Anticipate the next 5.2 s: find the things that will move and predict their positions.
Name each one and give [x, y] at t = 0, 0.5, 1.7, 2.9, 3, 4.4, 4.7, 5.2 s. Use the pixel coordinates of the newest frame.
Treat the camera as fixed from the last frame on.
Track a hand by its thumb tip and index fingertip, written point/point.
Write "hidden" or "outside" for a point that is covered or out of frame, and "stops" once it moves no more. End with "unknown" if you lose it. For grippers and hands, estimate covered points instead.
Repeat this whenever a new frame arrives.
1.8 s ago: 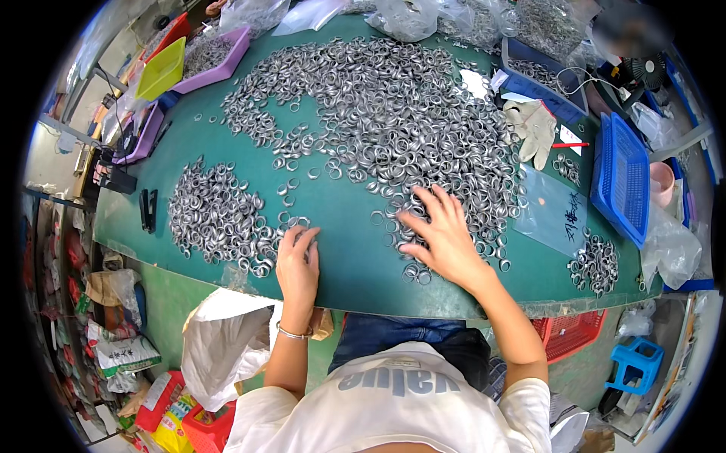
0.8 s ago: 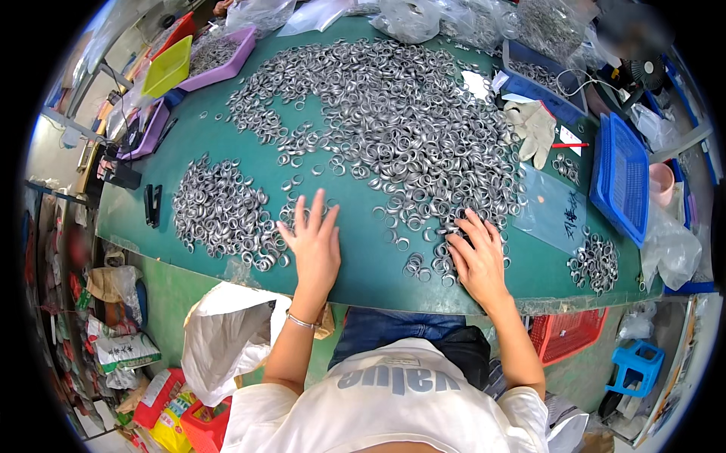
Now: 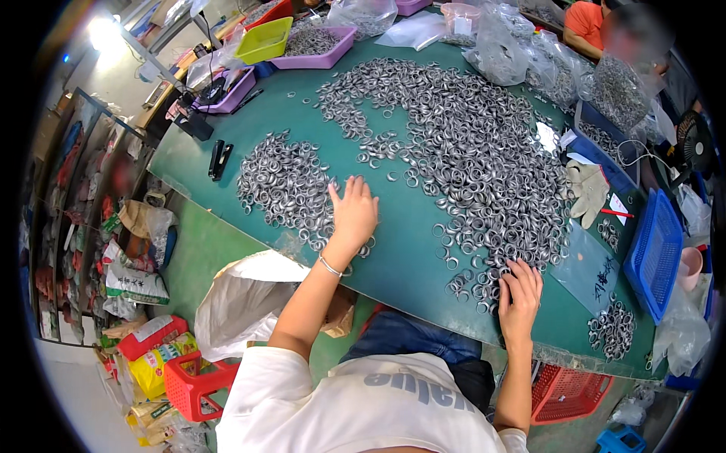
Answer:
handful of metal rings: hidden hidden hidden hidden hidden [385, 286] [369, 291] [405, 284]
silver metal ring: hidden hidden hidden [447, 272] [449, 276] [392, 282] hidden hidden
silver metal ring: hidden hidden hidden [421, 239] [421, 239] [421, 239] [397, 261] [408, 280]
left hand: [370, 199]/[366, 186] [352, 183]/[350, 174] [416, 224]/[421, 218] [407, 266]/[410, 248] [413, 270]/[416, 250] [386, 277]/[394, 273] [367, 269]/[379, 271] [402, 270]/[413, 279]

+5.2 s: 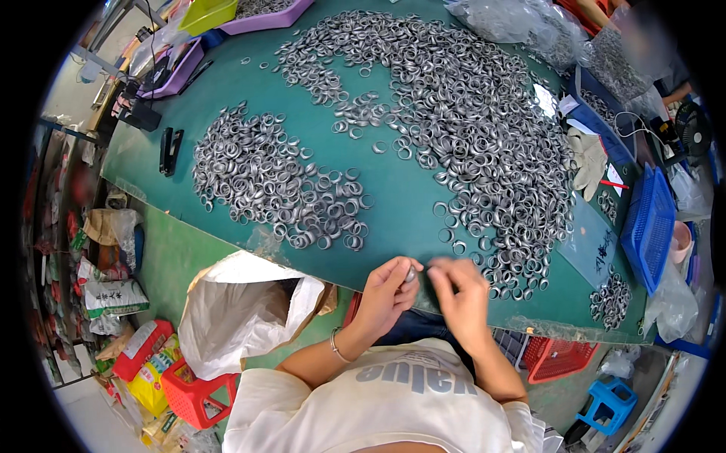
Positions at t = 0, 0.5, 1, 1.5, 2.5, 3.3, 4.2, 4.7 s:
handful of metal rings: [408, 277] [413, 290] [420, 288] [431, 286] [444, 285] [455, 287] [457, 288] [465, 290]
silver metal ring: hidden hidden hidden [470, 232] [482, 268] hidden hidden hidden
left hand: [404, 262]/[417, 271] [438, 289]/[438, 257] [444, 282]/[450, 268] [441, 262]/[455, 254] [465, 284]/[472, 267] [468, 281]/[476, 276] [474, 289]/[481, 277] [477, 296]/[487, 281]
right hand: [436, 272]/[436, 268] [439, 270]/[436, 272] [453, 277]/[441, 279] [472, 241]/[477, 237] [486, 273]/[485, 271] [474, 298]/[478, 292] [479, 296]/[485, 291] [484, 299]/[489, 293]

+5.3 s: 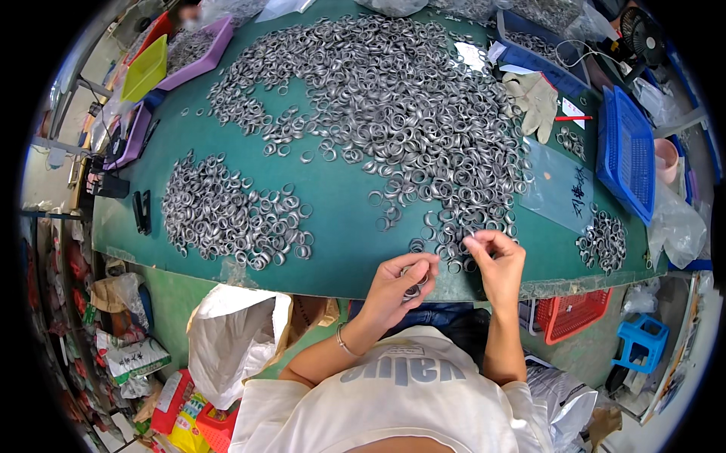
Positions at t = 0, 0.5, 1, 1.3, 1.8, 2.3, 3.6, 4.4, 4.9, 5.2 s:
handful of metal rings: [412, 285] [415, 282] [414, 280] [416, 272] [419, 282] [417, 281] [429, 280] [423, 287] stops
silver metal ring: [468, 239] [427, 267] hidden hidden hidden hidden hidden hidden hidden hidden
silver metal ring: hidden hidden [455, 250] [443, 261] [432, 267] hidden hidden hidden hidden hidden
silver metal ring: hidden hidden hidden hidden hidden [476, 241] [459, 272] [461, 284] stops
left hand: [422, 262]/[436, 257] [419, 260]/[435, 259] [427, 267]/[437, 253] [435, 271]/[440, 250] [425, 265]/[436, 258] [430, 267]/[439, 256] [447, 280]/[455, 267] [443, 284]/[455, 285] stops
right hand: [465, 242]/[469, 239] [451, 263]/[457, 259] [462, 252]/[461, 250] [452, 265]/[448, 261] [461, 267]/[462, 258] [474, 249]/[479, 244] [465, 273]/[472, 269] [467, 292]/[474, 283] [465, 297]/[472, 270] [466, 297]/[468, 274]

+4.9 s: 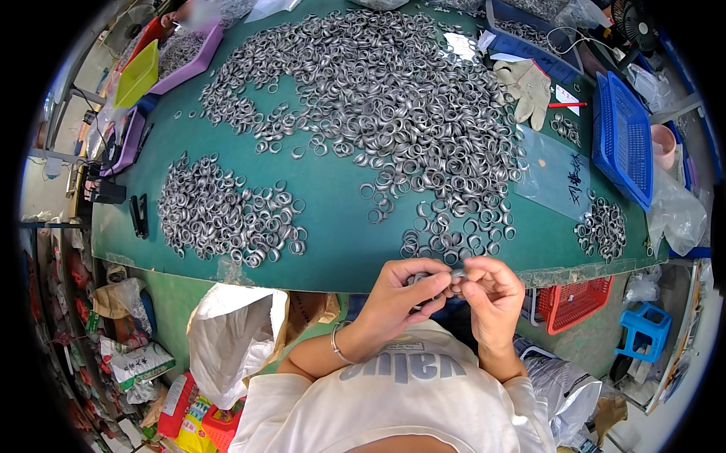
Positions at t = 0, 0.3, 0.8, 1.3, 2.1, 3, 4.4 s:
handful of metal rings: [417, 279] [418, 279] [418, 278] [418, 278] [407, 286] [401, 276] [419, 273]
silver metal ring: [457, 275] [458, 276] [458, 275] [457, 274] [557, 70] hidden hidden
left hand: [439, 276]/[452, 277] [438, 278]/[453, 277] [440, 275]/[452, 276] [440, 275]/[452, 276] [415, 263]/[427, 263] [401, 247]/[420, 247] [429, 256]/[437, 255]
right hand: [460, 287]/[466, 259] [461, 287]/[462, 263] [460, 286]/[461, 263] [459, 285]/[460, 263] [559, 83]/[552, 78] [456, 235]/[456, 215] [469, 225]/[469, 224]

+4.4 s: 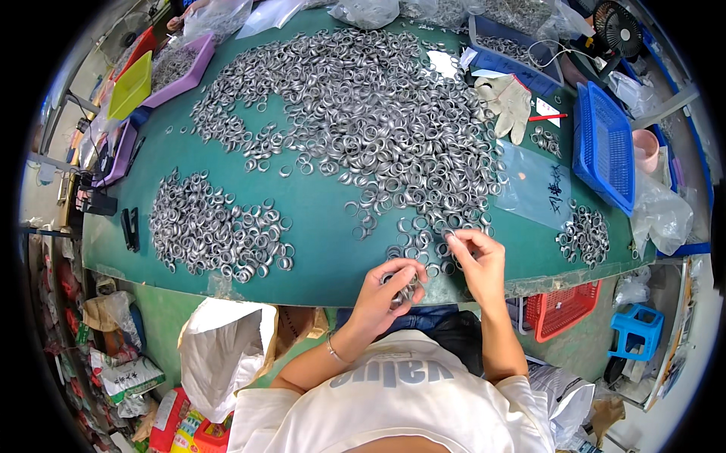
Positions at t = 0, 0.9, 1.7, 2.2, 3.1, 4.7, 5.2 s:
handful of metal rings: [402, 287] [354, 263] [283, 230] [290, 235] [290, 235] hidden hidden
silver metal ring: hidden [445, 251] [446, 262] [415, 283] [420, 278] hidden hidden
silver metal ring: hidden hidden hidden hidden hidden [443, 269] [425, 289]
left hand: [411, 270]/[419, 269] [373, 261]/[375, 252] [301, 239]/[295, 229] [397, 281]/[409, 263] [418, 287]/[431, 277] [412, 286]/[427, 278] [419, 286]/[421, 285]
right hand: [450, 240]/[450, 239] [452, 261]/[453, 251] [449, 271]/[451, 265] [417, 296]/[421, 288] [428, 293]/[428, 284] [449, 270]/[451, 262] [437, 291]/[429, 287]

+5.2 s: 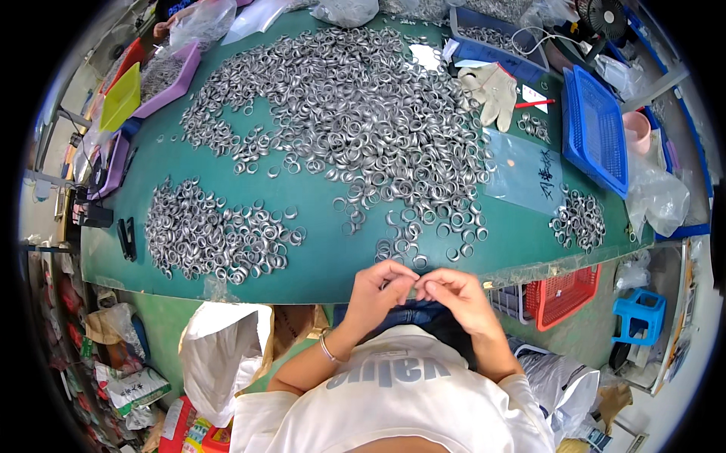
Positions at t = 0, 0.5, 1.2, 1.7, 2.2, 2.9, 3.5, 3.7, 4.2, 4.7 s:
handful of metal rings: [399, 288] [404, 297] [401, 284] [401, 286] [404, 286] [407, 270] [403, 282] [399, 287] [395, 268] [396, 280]
silver metal ring: hidden [450, 251] [422, 273] [406, 272] hidden hidden hidden hidden hidden hidden
silver metal ring: hidden hidden hidden [466, 244] [421, 261] hidden hidden hidden hidden hidden
silver metal ring: hidden hidden hidden hidden hidden hidden [446, 201] [440, 214] [422, 259] hidden
left hand: [410, 279]/[413, 277] [411, 275]/[426, 270] [419, 275]/[425, 262] [407, 274]/[421, 266] [416, 268]/[423, 266] [423, 266]/[430, 251] [409, 261]/[420, 266] [410, 260]/[420, 258] [413, 261]/[422, 251] [406, 258]/[419, 248]
right hand: [429, 282]/[421, 279] [453, 261]/[458, 247] [431, 277]/[426, 273] [464, 252]/[474, 248] [445, 244]/[445, 245] [437, 256]/[435, 253] [451, 206]/[453, 199] [447, 222]/[452, 218] [434, 248]/[433, 249] [439, 228]/[437, 229]

